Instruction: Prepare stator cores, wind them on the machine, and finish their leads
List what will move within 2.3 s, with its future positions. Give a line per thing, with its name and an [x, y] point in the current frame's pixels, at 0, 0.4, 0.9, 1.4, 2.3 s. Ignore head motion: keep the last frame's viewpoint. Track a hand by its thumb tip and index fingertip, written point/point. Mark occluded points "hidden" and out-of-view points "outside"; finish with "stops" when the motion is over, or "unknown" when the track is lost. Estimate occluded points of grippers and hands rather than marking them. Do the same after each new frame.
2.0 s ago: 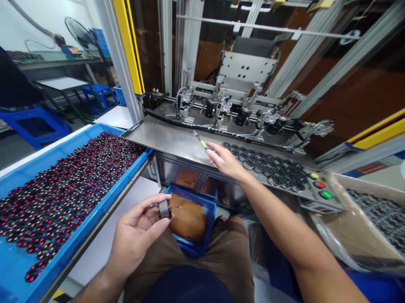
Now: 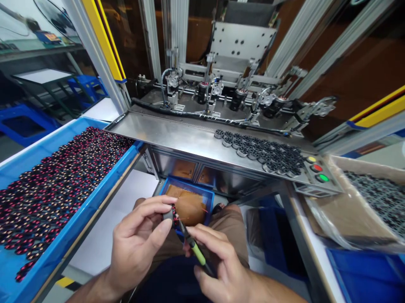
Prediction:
wound stator with copper leads: [170, 215] [170, 219] [172, 225] stops
green and black pliers: [192, 243] [196, 239] [192, 244] [206, 240] [196, 255]
left hand: [168, 219]/[170, 211] [169, 221]/[172, 214] [168, 229]/[173, 221] unknown
right hand: [202, 270]/[184, 231] [202, 260]/[185, 226] [199, 264]/[182, 229] [214, 261]/[200, 226] [211, 300]/[186, 247]

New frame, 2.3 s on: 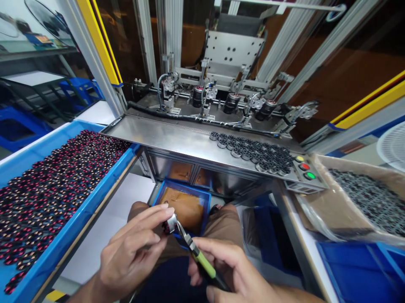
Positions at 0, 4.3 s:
green and black pliers: [196, 251] [161, 133]
right hand: [211, 292]/[185, 243] [158, 152]/[162, 131]

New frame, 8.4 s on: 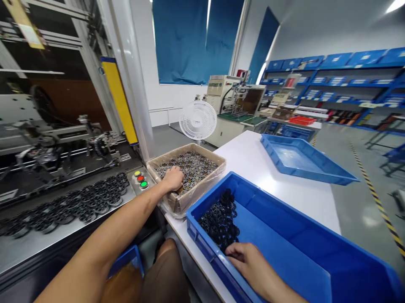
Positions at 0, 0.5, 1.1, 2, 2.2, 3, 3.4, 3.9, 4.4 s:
grey steel stator core: hidden [137, 263] outside outside outside [159, 293] outside outside outside
black plastic end cap: hidden hidden outside outside outside [153, 299] [170, 302] outside outside
left hand: [191, 178]/[190, 172] [138, 282]/[150, 248] outside/[192, 279] outside/[187, 286] outside/[183, 288] outside/[172, 264] outside/[187, 281] outside/[186, 289] outside/[185, 293]
right hand: [227, 257]/[223, 260] [228, 249]/[227, 247] outside outside outside [228, 219]/[227, 215] [196, 300]/[190, 293] outside outside

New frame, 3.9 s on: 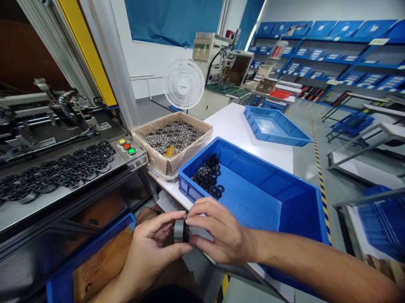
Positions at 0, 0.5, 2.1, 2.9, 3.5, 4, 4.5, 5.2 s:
grey steel stator core: [179, 231] [178, 234] outside stops
grey steel stator core: hidden hidden hidden hidden [153, 198] [174, 243] [174, 238] [177, 234]
black plastic end cap: hidden hidden hidden hidden hidden [180, 246] [182, 241] [180, 238]
left hand: [192, 248]/[186, 213] [190, 251]/[186, 217] outside [175, 143]/[171, 139] [156, 197]/[160, 187] [183, 268]/[179, 229] [184, 257]/[181, 221] [181, 242]/[182, 220]
right hand: [192, 239]/[186, 223] [189, 249]/[185, 224] unknown

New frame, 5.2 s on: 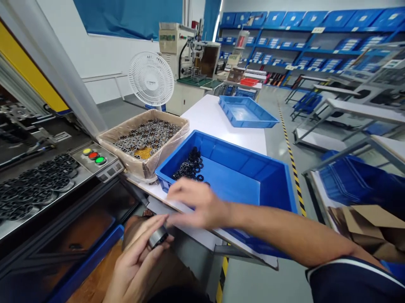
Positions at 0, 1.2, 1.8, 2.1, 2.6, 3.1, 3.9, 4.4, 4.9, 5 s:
grey steel stator core: [158, 237] [146, 238] [150, 240] [150, 242] [150, 244] [154, 239] [139, 237] outside hidden hidden
black plastic end cap: [161, 241] [139, 240] [144, 242] [144, 244] [144, 246] hidden hidden hidden hidden hidden
black plastic end cap: hidden [161, 230] [156, 239] [157, 240] [158, 243] [160, 239] [144, 239] hidden hidden hidden
left hand: [162, 245]/[163, 221] [159, 253]/[151, 219] [164, 253]/[154, 221] [166, 255]/[155, 221] [166, 261]/[157, 223] [156, 251]/[160, 214] [135, 245]/[143, 219] outside [44, 174]/[38, 163] [91, 158]/[87, 152]
right hand: [170, 207]/[170, 194] [160, 242]/[163, 238] [167, 242]/[154, 232] [165, 245]/[153, 233] [164, 256]/[156, 232] [161, 260]/[150, 215] [160, 237]/[154, 218] [176, 205]/[171, 192] [207, 189]/[199, 180] [207, 188]/[201, 182]

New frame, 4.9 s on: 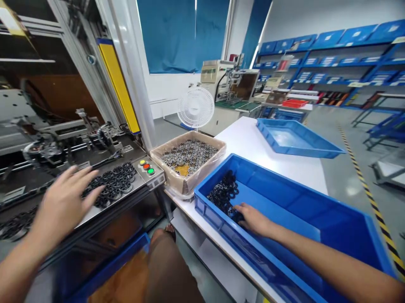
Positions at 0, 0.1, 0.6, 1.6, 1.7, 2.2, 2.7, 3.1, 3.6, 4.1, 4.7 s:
grey steel stator core: hidden hidden hidden [194, 275] [196, 280] [194, 271] [195, 274] [195, 273] [195, 258] [180, 256] [185, 260]
black plastic end cap: hidden hidden hidden [203, 278] [205, 284] [203, 274] [203, 277] [204, 277] [198, 264] [174, 258] hidden
left hand: [122, 179]/[119, 170] [149, 171]/[146, 166] [180, 159]/[176, 156] outside/[198, 254] outside/[202, 256] [210, 297]/[202, 250] outside/[204, 253] outside/[205, 253] [198, 269]/[199, 242] [190, 266]/[188, 237] [200, 289]/[191, 242]
right hand: [243, 223]/[234, 210] [243, 221]/[235, 213] [238, 208]/[234, 210] [213, 275]/[204, 270] [212, 275]/[205, 268] [211, 285]/[201, 261] [209, 297]/[202, 262] [210, 293]/[203, 265] [218, 221]/[216, 202] [226, 209]/[227, 206] [214, 246]/[206, 242]

